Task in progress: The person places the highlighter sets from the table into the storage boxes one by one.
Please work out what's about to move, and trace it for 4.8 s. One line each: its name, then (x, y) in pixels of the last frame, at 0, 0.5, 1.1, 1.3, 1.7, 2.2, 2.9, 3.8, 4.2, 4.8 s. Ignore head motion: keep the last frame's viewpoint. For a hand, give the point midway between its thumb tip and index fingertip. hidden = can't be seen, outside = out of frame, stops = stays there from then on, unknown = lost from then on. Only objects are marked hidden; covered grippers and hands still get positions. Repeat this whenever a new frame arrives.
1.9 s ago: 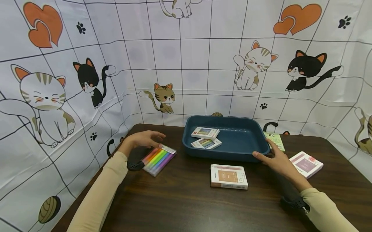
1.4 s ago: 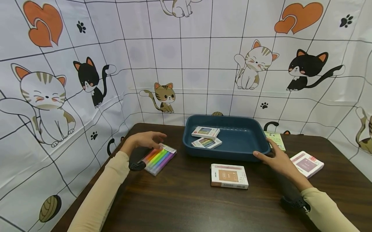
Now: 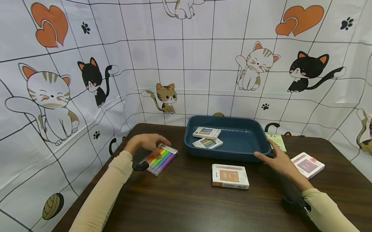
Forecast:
clear pack of rainbow highlighters: (160, 159) (160, 162) (162, 158) (163, 158) (163, 158) (164, 158) (164, 157) (169, 146) (175, 139) (185, 136)
left hand: (164, 151) (164, 153) (163, 149) (164, 149) (164, 149) (165, 149) (164, 145) (165, 133) (169, 127) (178, 126)

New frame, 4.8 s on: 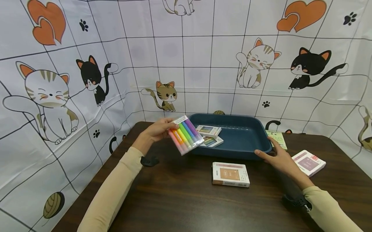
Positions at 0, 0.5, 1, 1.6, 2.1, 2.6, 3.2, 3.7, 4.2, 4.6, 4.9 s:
clear pack of rainbow highlighters: (185, 135) (195, 128) (205, 129) (210, 131) (210, 132) (213, 134) (212, 138) stops
left hand: (178, 124) (185, 122) (196, 120) (201, 123) (201, 123) (200, 121) (193, 117) (187, 118) (183, 119) stops

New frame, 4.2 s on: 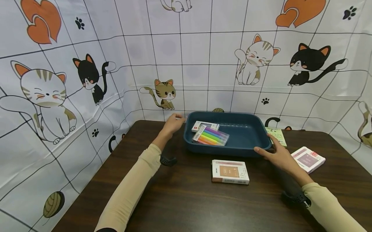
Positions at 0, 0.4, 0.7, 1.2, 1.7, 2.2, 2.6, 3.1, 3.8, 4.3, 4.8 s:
left hand: (182, 118) (182, 119) (182, 120) (185, 125) stops
right hand: (259, 140) (260, 140) (259, 140) (260, 140) (259, 140) (259, 140) (259, 140) (259, 140) (260, 140) (268, 141) (270, 145)

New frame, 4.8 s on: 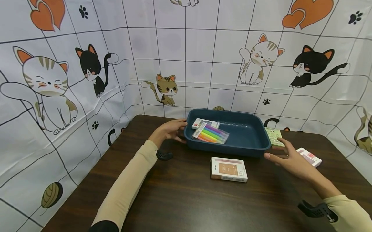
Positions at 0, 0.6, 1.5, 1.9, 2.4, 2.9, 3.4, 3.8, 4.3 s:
right hand: (270, 145) (265, 156) (254, 159) (249, 159) (239, 162) (237, 162) (234, 161) (235, 163) (235, 166)

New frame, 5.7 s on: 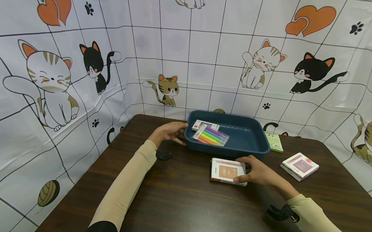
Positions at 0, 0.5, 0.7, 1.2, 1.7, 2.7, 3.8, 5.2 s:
white and brown highlighter box: (228, 171) (228, 172) (229, 172) (229, 172) (229, 173) (229, 166) (237, 144) (244, 135)
right hand: (232, 169) (231, 169) (232, 169) (232, 169) (232, 169) (234, 161) (243, 141) (248, 133)

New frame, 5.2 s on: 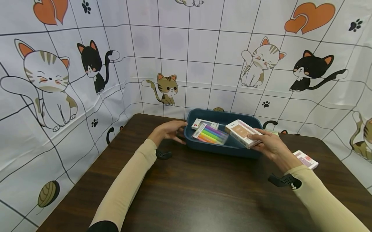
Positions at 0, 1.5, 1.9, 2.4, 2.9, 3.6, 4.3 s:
right hand: (248, 131) (246, 128) (248, 123) (254, 119) (260, 121) (280, 128) (297, 141)

